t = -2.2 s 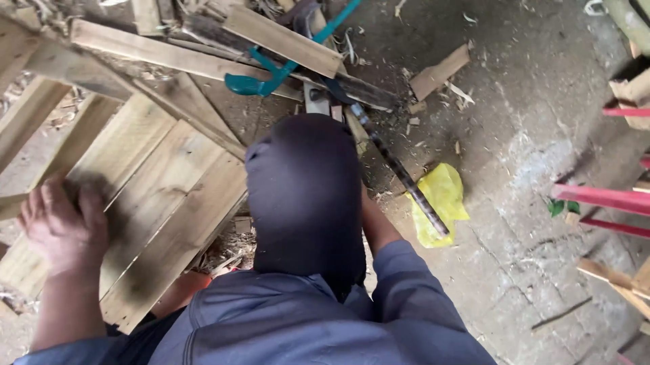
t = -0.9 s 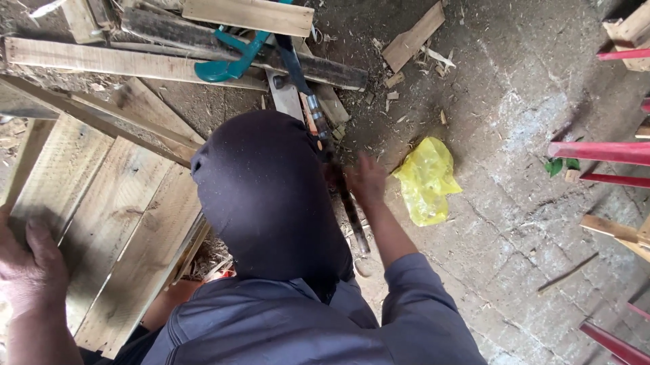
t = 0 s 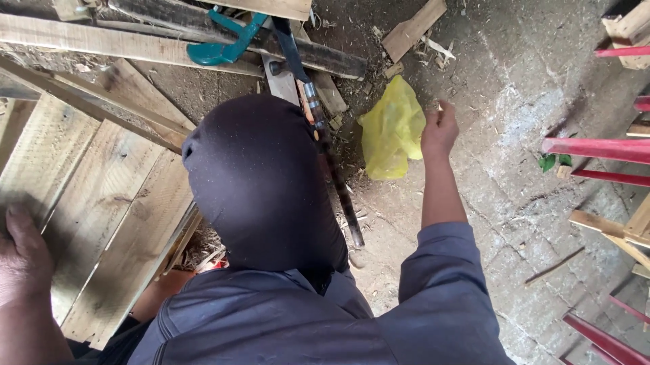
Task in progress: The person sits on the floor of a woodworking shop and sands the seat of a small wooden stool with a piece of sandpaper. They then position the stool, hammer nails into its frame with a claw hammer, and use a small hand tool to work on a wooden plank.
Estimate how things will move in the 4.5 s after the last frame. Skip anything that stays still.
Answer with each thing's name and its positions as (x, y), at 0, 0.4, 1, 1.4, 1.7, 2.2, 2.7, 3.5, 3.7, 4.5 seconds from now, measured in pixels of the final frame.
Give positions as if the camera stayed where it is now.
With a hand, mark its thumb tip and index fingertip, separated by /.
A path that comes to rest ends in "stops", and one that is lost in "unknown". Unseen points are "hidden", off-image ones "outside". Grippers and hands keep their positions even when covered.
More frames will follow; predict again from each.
yellow plastic bag: (392, 130) (392, 131) (355, 140) (367, 129) (369, 120) (362, 121) (396, 131) (444, 119) (446, 123) hidden
left hand: (11, 213)/(18, 211) (13, 216)/(21, 219) (3, 226)/(26, 224) (21, 223)/(36, 225) (19, 223)/(32, 226) unknown
right hand: (434, 114)/(438, 104) (396, 161)/(391, 157) (339, 167)/(350, 134) (366, 129)/(364, 130) (361, 116)/(362, 117) (363, 83)/(375, 93) (387, 121)/(394, 112) (414, 128)/(414, 129) (423, 135)/(422, 138) (21, 163)/outside

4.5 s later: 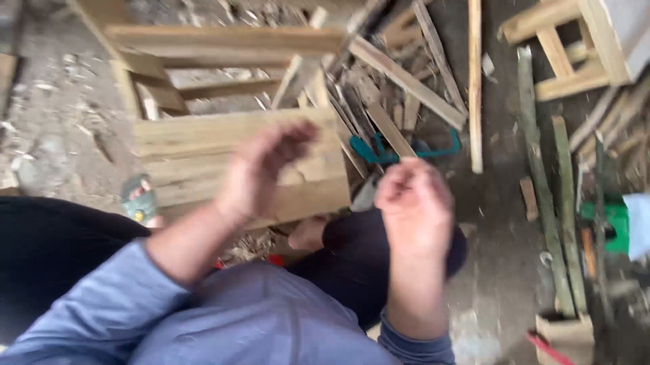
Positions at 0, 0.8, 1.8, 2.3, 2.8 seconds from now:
small metal nail: hidden hidden (235, 172) (239, 175) (275, 174)
left hand: (276, 128)/(306, 121) (229, 148)/(275, 133) (201, 142)/(257, 129) (232, 143)/(269, 145) (268, 174)/(268, 175)
right hand: (422, 182)/(417, 166) (271, 166)/(268, 154) (236, 175)/(233, 171) (226, 175)/(235, 175) (276, 178)/(278, 172)

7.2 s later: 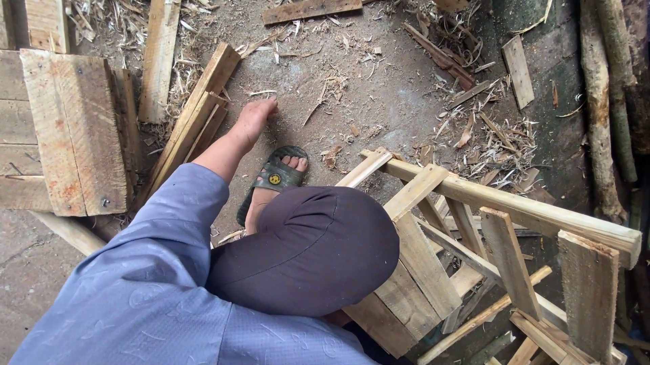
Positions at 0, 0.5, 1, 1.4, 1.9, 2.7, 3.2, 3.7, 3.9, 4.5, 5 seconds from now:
small wooden chair with slatted back: (416, 269) (416, 269) (416, 269) (416, 269) (402, 277) (401, 285) (406, 278) (398, 267) (392, 274) (399, 269) (399, 269)
small metal nail: hidden hidden hidden hidden hidden hidden hidden hidden hidden (477, 347) outside
left hand: (277, 100)/(281, 111) (273, 87)/(274, 95) (284, 122)/(283, 120) (444, 208)/(465, 196) (418, 219)/(414, 194) (414, 224)/(418, 208) (418, 215)/(418, 200) (409, 207)/(407, 184) (411, 209)/(407, 186) (402, 181)/(395, 172) (444, 233)/(460, 233)

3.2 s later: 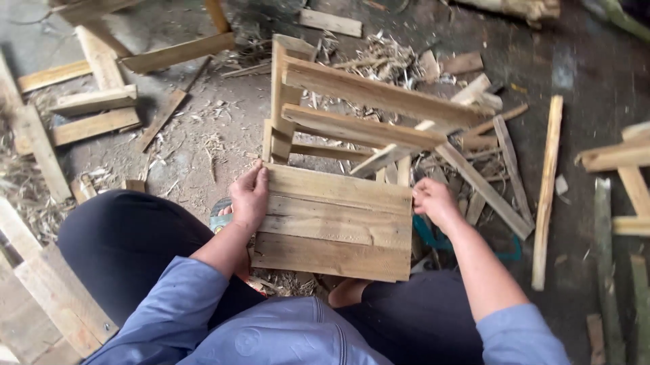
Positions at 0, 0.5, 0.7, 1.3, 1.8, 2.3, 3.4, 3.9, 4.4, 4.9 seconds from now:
short flat wooden slat: (449, 230) (449, 230) (449, 230) (449, 230) (449, 230) (449, 230) (449, 230) (449, 230) (449, 230) (458, 210)
small metal nail: hidden hidden hidden (419, 203) (496, 215) (515, 241) hidden hidden hidden hidden
left hand: (265, 171)/(263, 163) (261, 173)/(259, 163) (261, 172)/(259, 163) (247, 164)/(252, 164) (270, 164)/(272, 153) (395, 187)/(402, 181) (389, 198)/(392, 190) (382, 198)/(387, 183) (387, 197)/(392, 183) (393, 197)/(400, 183)
right hand: (413, 192)/(412, 192) (439, 189)/(432, 182) (450, 195)/(447, 188) (422, 200)/(427, 194) (499, 214)/(503, 212) (520, 239)/(524, 238) (502, 234)/(499, 232) (487, 316)/(485, 320) (457, 269)/(461, 266) (474, 236)/(477, 231)

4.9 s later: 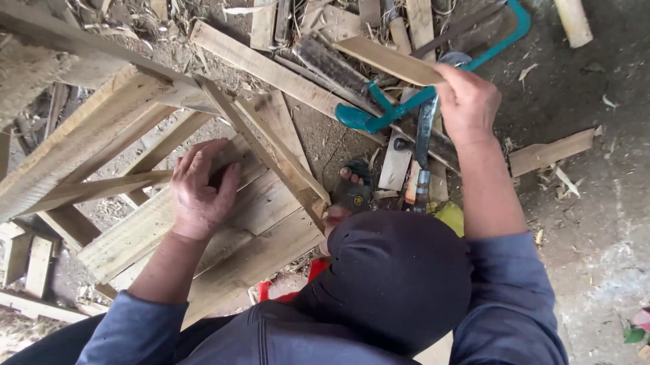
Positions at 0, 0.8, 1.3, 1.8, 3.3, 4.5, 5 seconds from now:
short flat wooden slat: (391, 62) (281, 131) (388, 105) (324, 112) (269, 126) (265, 133) (277, 143)
left hand: (239, 163)/(227, 141) (241, 160)/(231, 139) (206, 154)/(200, 136) (252, 107)/(248, 115) (230, 118)/(231, 125) (238, 123)/(230, 127) (243, 120)/(235, 120)
right hand: (433, 82)/(431, 73) (293, 129)/(292, 126) (424, 100)/(423, 94) (343, 90)/(339, 85) (280, 133)/(279, 140) (271, 146)/(260, 147) (295, 138)/(292, 134)

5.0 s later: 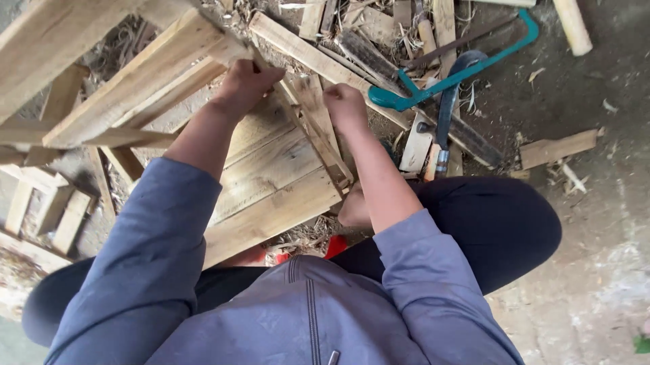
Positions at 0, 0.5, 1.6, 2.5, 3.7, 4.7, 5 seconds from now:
small metal nail: hidden hidden (297, 79) (267, 99) (306, 92) hidden hidden
left hand: (280, 76)/(272, 79) (281, 117)/(266, 96) (292, 123)/(269, 107) (262, 109)/(252, 115) (298, 118)/(284, 108) (286, 114)/(283, 110) (278, 113)/(275, 107)
right hand: (325, 100)/(322, 97) (334, 128)/(316, 115) (301, 90)/(308, 76) (268, 103)/(268, 102) (307, 91)/(305, 91) (276, 112)/(293, 77) (533, 138)/(556, 121)

